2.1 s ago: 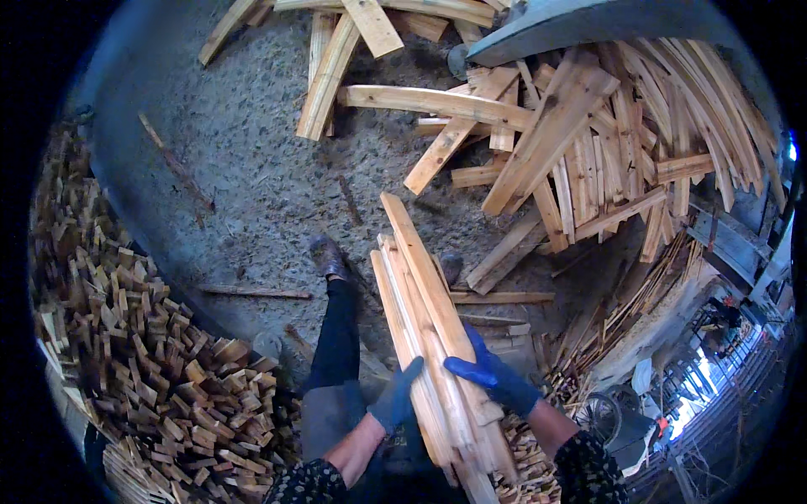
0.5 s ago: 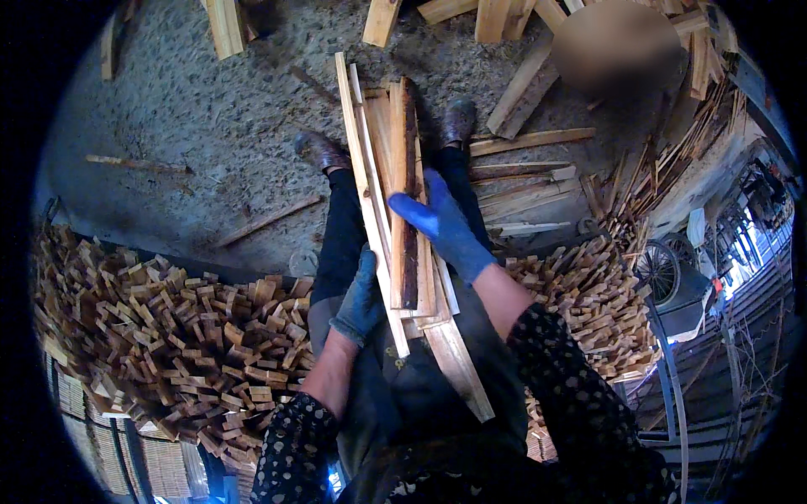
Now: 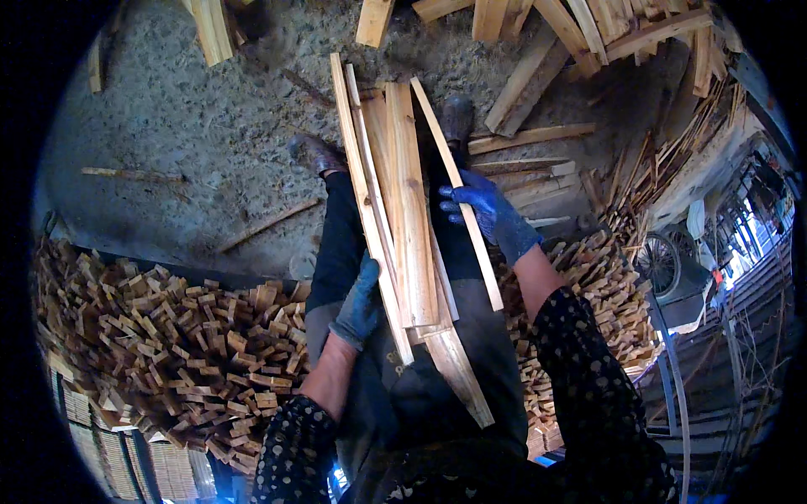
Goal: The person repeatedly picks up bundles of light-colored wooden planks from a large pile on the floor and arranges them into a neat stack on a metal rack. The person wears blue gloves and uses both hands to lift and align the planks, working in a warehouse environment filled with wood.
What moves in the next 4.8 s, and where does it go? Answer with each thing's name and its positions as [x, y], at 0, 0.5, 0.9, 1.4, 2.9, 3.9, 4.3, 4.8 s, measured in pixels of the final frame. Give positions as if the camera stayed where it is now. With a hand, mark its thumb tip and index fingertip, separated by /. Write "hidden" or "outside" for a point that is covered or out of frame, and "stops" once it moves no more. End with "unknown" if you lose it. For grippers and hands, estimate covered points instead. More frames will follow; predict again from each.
bundle of light wooden planks: [397, 220] [396, 219] [397, 221] [396, 235] [375, 240] outside outside [190, 451]
bark-edged wooden slat: [459, 192] [579, 215] hidden hidden hidden hidden hidden hidden
left hand: [372, 263]/[385, 250] [372, 264]/[385, 251] [359, 241]/[387, 233] [363, 243]/[394, 226] [322, 231]/[365, 199] outside/[181, 496] outside/[215, 488] [217, 451]/[213, 457]
right hand: [446, 192]/[442, 175] [581, 240]/[593, 220] [432, 207]/[443, 182] [386, 239]/[410, 184] [343, 191]/[352, 158] unknown

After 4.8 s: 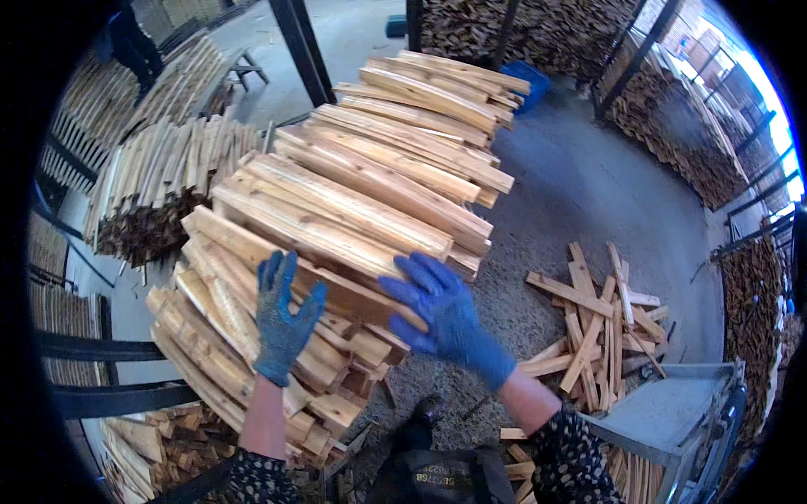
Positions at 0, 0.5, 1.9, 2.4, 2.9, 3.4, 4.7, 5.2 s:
bundle of light wooden planks: [330, 233] [360, 226] [338, 218] [348, 235] [344, 232] [331, 257] hidden hidden
left hand: [313, 288]/[291, 254] [334, 233]/[320, 192] [325, 248]/[312, 209] [324, 234]/[315, 198] [358, 244]/[342, 204] [258, 271]/[230, 248] outside/[512, 487] [483, 487]/[476, 479]
right hand: [395, 314]/[389, 272] [504, 268]/[497, 260] [500, 176]/[502, 170] [497, 265]/[487, 262] [441, 335]/[447, 324] [514, 379]/[506, 370] outside outside

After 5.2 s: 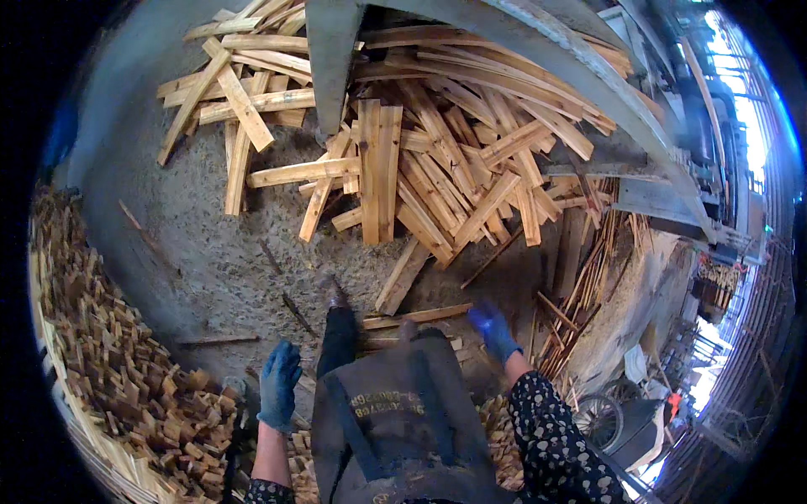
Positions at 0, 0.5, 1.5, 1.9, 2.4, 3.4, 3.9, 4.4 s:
bundle of light wooden planks: hidden hidden hidden hidden [329, 187] [351, 236] [373, 229] [370, 239]
narrow wooden plank: [487, 210] [489, 205] [511, 247] [339, 220] [305, 195] hidden hidden hidden
wide wooden planks: [380, 170] [380, 170] [380, 170] [380, 170] [381, 157] [342, 206] hidden hidden
curved pale wooden plank: [303, 171] [303, 171] [303, 171] [303, 171] [303, 171] [303, 171] [305, 167] [408, 191]
left hand: [284, 352]/[289, 341] [391, 341]/[390, 334] [406, 332]/[397, 327] [454, 303]/[438, 275] [367, 231]/[350, 222] [404, 243]/[396, 238] [389, 235]/[384, 234] [322, 234]/[291, 226]
right hand: [470, 309]/[475, 299] [480, 209]/[490, 207] [526, 236]/[533, 229] [378, 254]/[378, 233] [407, 160]/[409, 151] [357, 215]/[357, 203] [351, 176]/[340, 154] [458, 244]/[457, 216]

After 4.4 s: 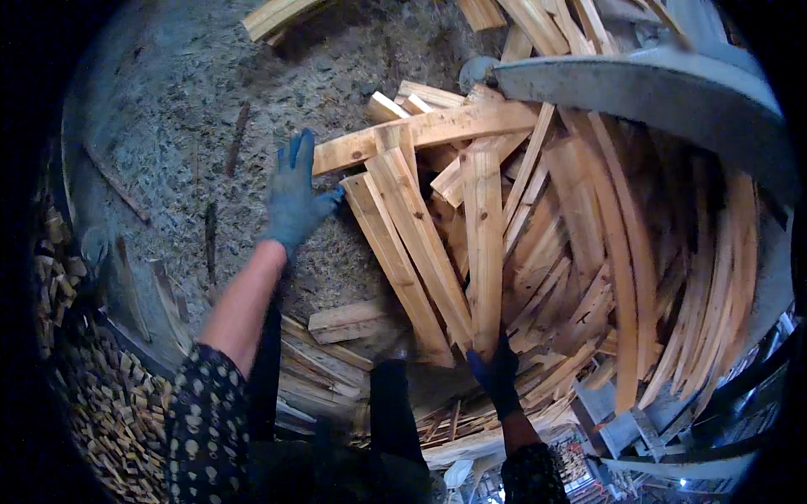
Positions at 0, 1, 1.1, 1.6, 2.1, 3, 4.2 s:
bundle of light wooden planks: [406, 252] [406, 252] [406, 252] [406, 252] [406, 252] [396, 274] [383, 258]
curved pale wooden plank: [483, 246] [466, 281] [466, 281] [466, 281] hidden hidden hidden
thin knotty wooden plank: [422, 130] [187, 184] [158, 180] [411, 309] [390, 267] hidden hidden
long curved wooden planks: [624, 239] [624, 239] [624, 239] [614, 240] [478, 277] [488, 295] [488, 295]
left hand: [335, 187]/[304, 134] [150, 332]/[146, 305] [158, 361]/[155, 339] [425, 415]/[421, 406] [416, 365]/[406, 343] [435, 312]/[409, 292] [370, 286]/[365, 266]
right hand: [471, 352]/[498, 322] [506, 370]/[526, 340] [559, 357]/[592, 325] [598, 326]/[642, 274] [457, 356]/[496, 314] [535, 292]/[571, 281] [486, 330]/[496, 322]

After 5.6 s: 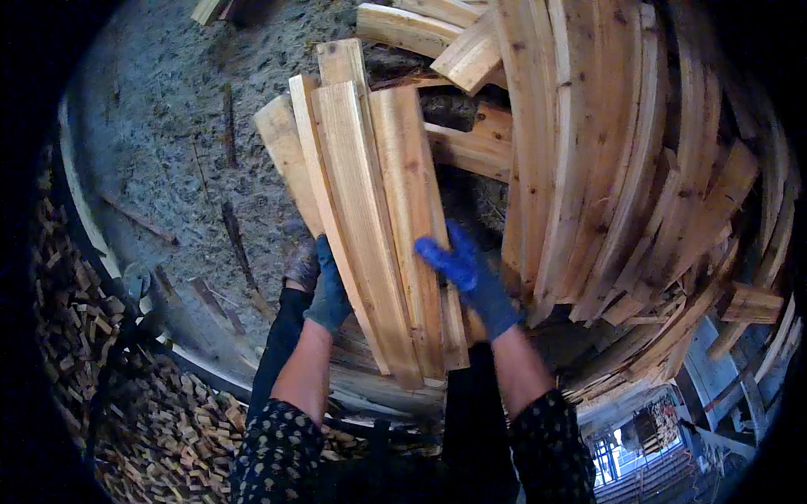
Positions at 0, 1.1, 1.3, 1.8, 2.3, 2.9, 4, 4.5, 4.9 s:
bundle of light wooden planks: [376, 220] [422, 474] [398, 394] [356, 428] [388, 410] hidden hidden hidden hidden
left hand: [323, 240]/[354, 235] [396, 441]/[438, 414] [373, 371]/[385, 337] [368, 403]/[367, 346] [398, 364]/[425, 342] unknown
right hand: [421, 253]/[429, 218] [473, 486]/[482, 409] [457, 383]/[460, 327] [407, 430]/[425, 364] [455, 408]/[454, 366] unknown

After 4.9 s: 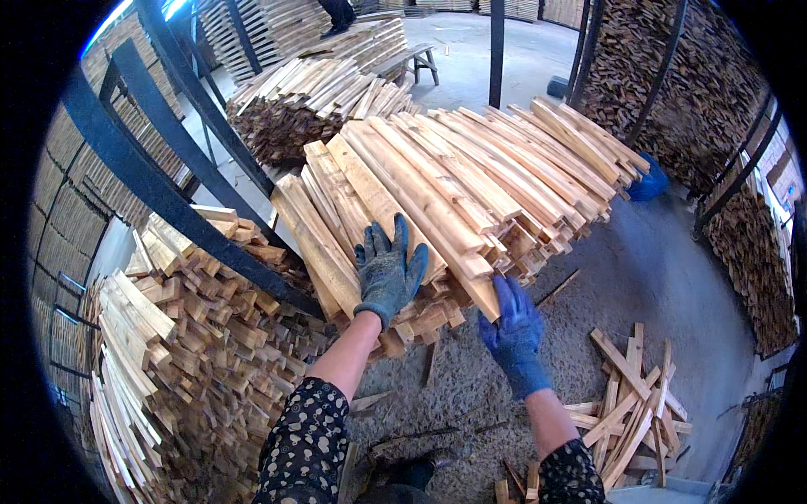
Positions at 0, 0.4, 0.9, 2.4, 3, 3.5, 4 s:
bundle of light wooden planks: [410, 202] [436, 203] hidden hidden hidden hidden hidden
left hand: [420, 251]/[394, 217] [410, 246]/[398, 216] [451, 394]/[463, 371] outside outside outside [490, 496]/[489, 494]
right hand: [481, 312]/[501, 272] [470, 296]/[498, 266] outside outside outside outside outside

